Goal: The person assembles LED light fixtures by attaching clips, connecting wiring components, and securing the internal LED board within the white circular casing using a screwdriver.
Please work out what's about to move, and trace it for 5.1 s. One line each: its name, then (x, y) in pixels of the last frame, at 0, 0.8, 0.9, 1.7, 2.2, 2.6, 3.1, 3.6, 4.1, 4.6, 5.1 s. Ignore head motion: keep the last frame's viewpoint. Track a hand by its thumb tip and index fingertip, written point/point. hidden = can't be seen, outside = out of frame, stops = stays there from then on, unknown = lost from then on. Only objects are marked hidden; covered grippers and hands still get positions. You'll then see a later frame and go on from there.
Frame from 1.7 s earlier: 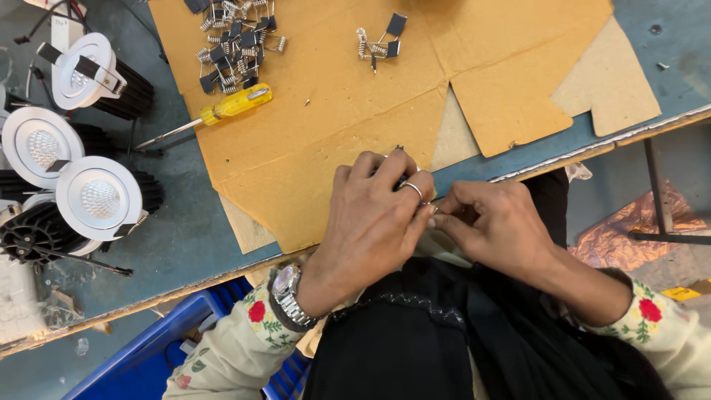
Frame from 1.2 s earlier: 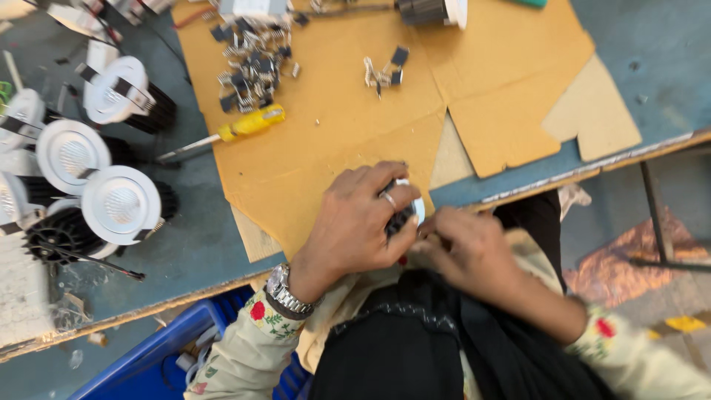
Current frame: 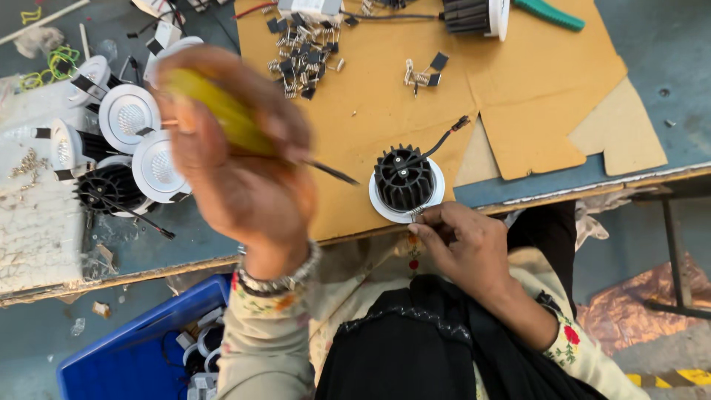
yellow-handled screwdriver: (250, 131) (406, 122) (429, 141) (409, 106) (326, 101) (288, 99) stops
white LED downlight with black heat sink: (405, 183) (405, 183) (405, 183) (405, 183) (405, 183) (403, 163) (429, 178) (400, 129) (385, 141) stops
spring clip with black tab: (419, 217) hidden hidden (426, 220) (431, 206) hidden hidden hidden hidden hidden hidden
spring clip with black tab: (433, 68) (433, 68) (433, 68) (433, 68) (433, 68) (433, 68) (429, 41) (409, 72) (430, 32) (437, 27) (439, 20)
spring clip with black tab: (421, 78) (421, 78) (421, 78) (421, 78) (421, 78) (421, 78) (418, 37) (394, 75) (419, 30) (412, 39) (403, 37)
left hand: (205, 117)/(248, 104) (419, 137)/(423, 141) (440, 147)/(435, 148) (419, 123)/(424, 133) (410, 92)/(388, 83) (420, 174)/(404, 116) (436, 212)/(455, 157) (413, 160)/(433, 115) (425, 31)/(415, 14) (419, 51)/(419, 18) (391, 41)/(397, 17)
right hand: (413, 225)/(428, 220) (426, 224)/(429, 222) (437, 220)/(439, 221) (430, 220)/(437, 222) (440, 207)/(447, 207) (421, 242)/(397, 227) (423, 58)/(445, 45) (427, 86)/(414, 65) (438, 24)/(441, 14) (447, 35)/(452, 5) (448, 23)/(449, 11)

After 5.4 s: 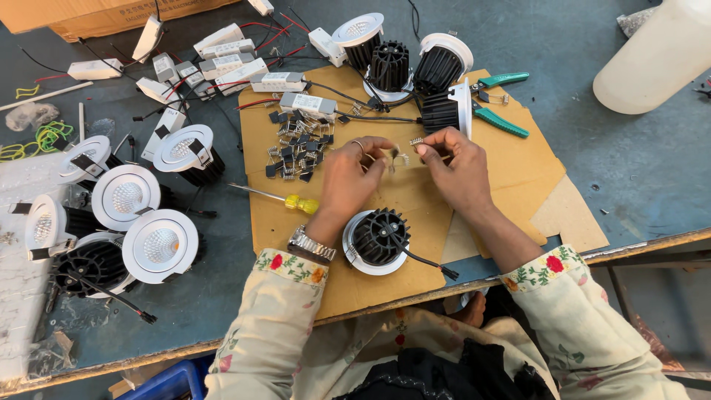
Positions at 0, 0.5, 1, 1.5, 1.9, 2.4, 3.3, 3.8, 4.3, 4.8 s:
white LED downlight with black heat sink: (377, 239) (377, 239) (377, 239) (377, 239) (377, 239) (377, 239) (377, 239) (377, 239) (377, 239) (391, 239)
spring clip with black tab: (420, 142) (422, 141) (417, 155) (418, 167) (418, 176) (415, 178) hidden hidden (395, 171) (489, 240)
spring clip with black tab: (397, 157) (396, 158) (402, 167) (400, 167) (405, 166) (400, 163) hidden hidden hidden (436, 184)
left hand: (382, 161)/(387, 144) (382, 162)/(389, 146) (391, 164)/(395, 148) (395, 169)/(398, 150) (394, 169)/(399, 151) (389, 164)/(396, 153) (406, 167)/(388, 180) (403, 159)/(392, 180) (393, 152)/(391, 169) (416, 255)/(413, 208)
right hand: (421, 147)/(425, 147) (422, 143)/(422, 143) (410, 153)/(420, 155) (404, 161)/(406, 164) (414, 154)/(415, 161) (408, 160)/(411, 159) (408, 175)/(407, 169) (415, 157)/(413, 153) (399, 177)/(400, 168) (483, 254)/(475, 242)

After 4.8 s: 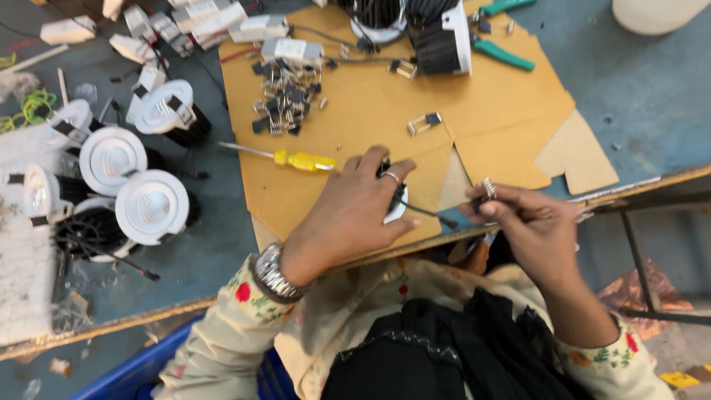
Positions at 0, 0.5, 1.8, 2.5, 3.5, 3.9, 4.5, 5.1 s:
white LED downlight with black heat sink: (387, 194) (424, 225) (421, 217) (424, 214) (438, 219) (442, 215) (430, 206) (434, 206)
spring clip with black tab: (485, 193) (450, 257) (448, 269) (443, 270) (454, 241) (456, 248) hidden hidden
left hand: (414, 210)/(410, 160) (403, 263)/(451, 239) (451, 243)/(443, 226) (444, 250)/(445, 231) (454, 237)/(447, 209) (452, 235)/(444, 205) (441, 230)/(424, 198) (443, 230)/(427, 202)
right hand: (488, 204)/(480, 191) (459, 261)/(445, 257) (440, 274)/(430, 278) (443, 272)/(443, 270) (463, 239)/(462, 235) (462, 251)/(464, 248) (441, 266)/(441, 258) (440, 268)/(444, 265)

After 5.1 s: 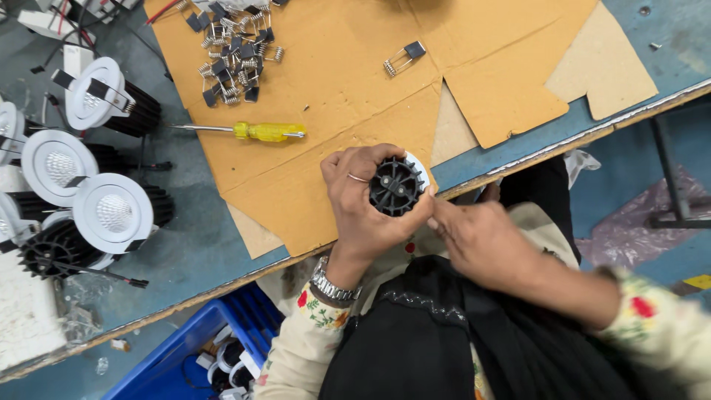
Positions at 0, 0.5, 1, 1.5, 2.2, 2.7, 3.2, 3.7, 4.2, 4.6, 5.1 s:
white LED downlight with black heat sink: (397, 186) (399, 192) (346, 213) (418, 217) outside outside outside stops
white LED downlight with black heat sink: hidden hidden outside outside outside outside (351, 64) (319, 180) (319, 180) (319, 180) (338, 171)
spring clip with black tab: hidden hidden (402, 229) (486, 199) hidden hidden hidden hidden hidden hidden hidden
spring clip with black tab: (404, 59) (404, 59) (404, 59) (404, 59) (404, 59) (404, 59) (397, 56) (390, 53) (402, 167) (411, 252) (423, 222)
left hand: (427, 189)/(400, 160) (436, 200)/(400, 164) (275, 196)/(330, 170) (356, 283)/(342, 203) outside outside (285, 231)/(139, 185) (299, 225)/(209, 190) (387, 272)/(372, 271) (378, 245)/(378, 273) (354, 195)/(311, 147)
right hand: (432, 222)/(437, 216) (438, 218)/(438, 215) (443, 259)/(457, 176) (420, 242)/(495, 140) (346, 244)/(312, 187) outside (372, 61)/(345, 44) (367, 50)/(366, 45) (401, 251)/(389, 248) (404, 258)/(399, 250) (424, 242)/(420, 234)

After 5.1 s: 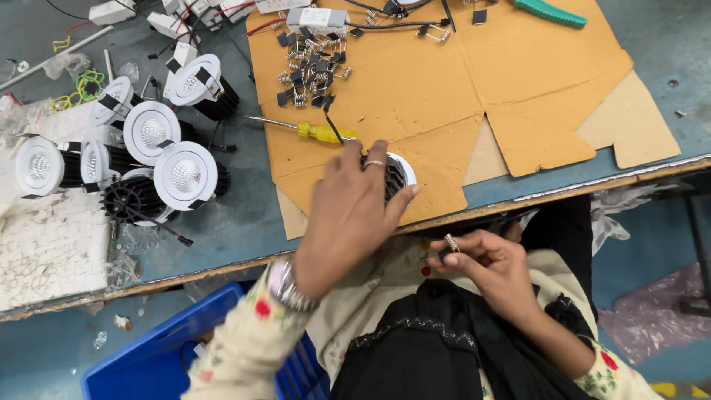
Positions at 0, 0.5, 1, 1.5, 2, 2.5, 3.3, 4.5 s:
yellow-handled screwdriver: (303, 130) (303, 130) (303, 130) (303, 130) (303, 130) (303, 130) (303, 130) (364, 120)
white LED downlight with black heat sink: (389, 180) (418, 200) (420, 199) (401, 197) (398, 193) (398, 188) (382, 183) (382, 183)
spring clip with black tab: (448, 248) (446, 240) (453, 246) hidden hidden hidden (430, 213) (429, 217)
left hand: (409, 194)/(381, 149) (410, 215)/(438, 178) (439, 238)/(442, 205) (444, 227)/(430, 211) (429, 239)/(429, 216) (422, 231)/(427, 210) (341, 145)/(334, 123) (359, 119)/(373, 131)
right hand: (454, 256)/(450, 250) (456, 242)/(453, 242) (452, 246)/(448, 249) (443, 256)/(445, 263) (438, 265)/(441, 267) (439, 244)/(449, 238) (416, 218)/(433, 214) (410, 222)/(425, 218)

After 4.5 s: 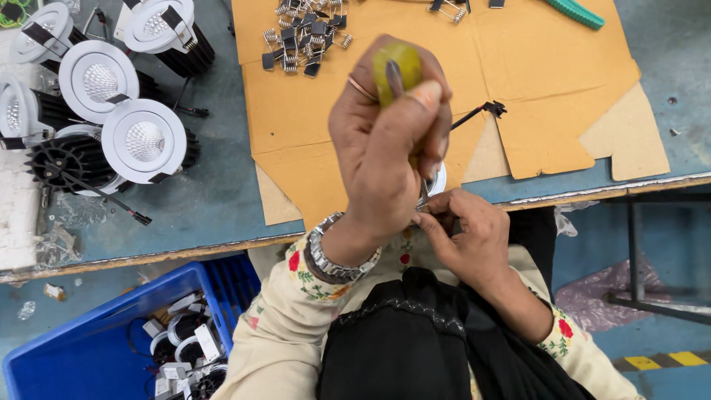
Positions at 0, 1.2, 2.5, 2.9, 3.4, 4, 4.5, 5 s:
yellow-handled screwdriver: (400, 94) (393, 83) (289, 101) (271, 93) stops
white LED downlight with black heat sink: (431, 178) (431, 178) (424, 151) (411, 153) (400, 142) (395, 137) (378, 128) (378, 128)
white LED downlight with black heat sink: (431, 178) (431, 178) (424, 151) (411, 153) (400, 142) (395, 137) (378, 128) (378, 128)
spring clip with black tab: (422, 207) (427, 203) (427, 184) hidden hidden hidden hidden hidden
spring clip with black tab: (448, 9) (448, 9) (448, 9) (448, 9) (468, 31) (496, 61) (514, 69) (498, 53)
grey LED driver with wires: hidden hidden outside outside outside outside (373, 5) (373, 5)
left hand: (421, 93)/(430, 111) (418, 52)/(418, 109) (366, 109)/(351, 83) (411, 177)/(431, 127) (408, 174)/(430, 122) (406, 164)/(424, 113) (379, 174)/(382, 118) (360, 197)/(365, 183)
right hand: (414, 214)/(430, 210) (439, 199)/(443, 198) (442, 206)/(436, 182) (452, 242)/(440, 239) outside (503, 66)/(494, 45) (532, 41)/(544, 36) (494, 73)/(509, 66)

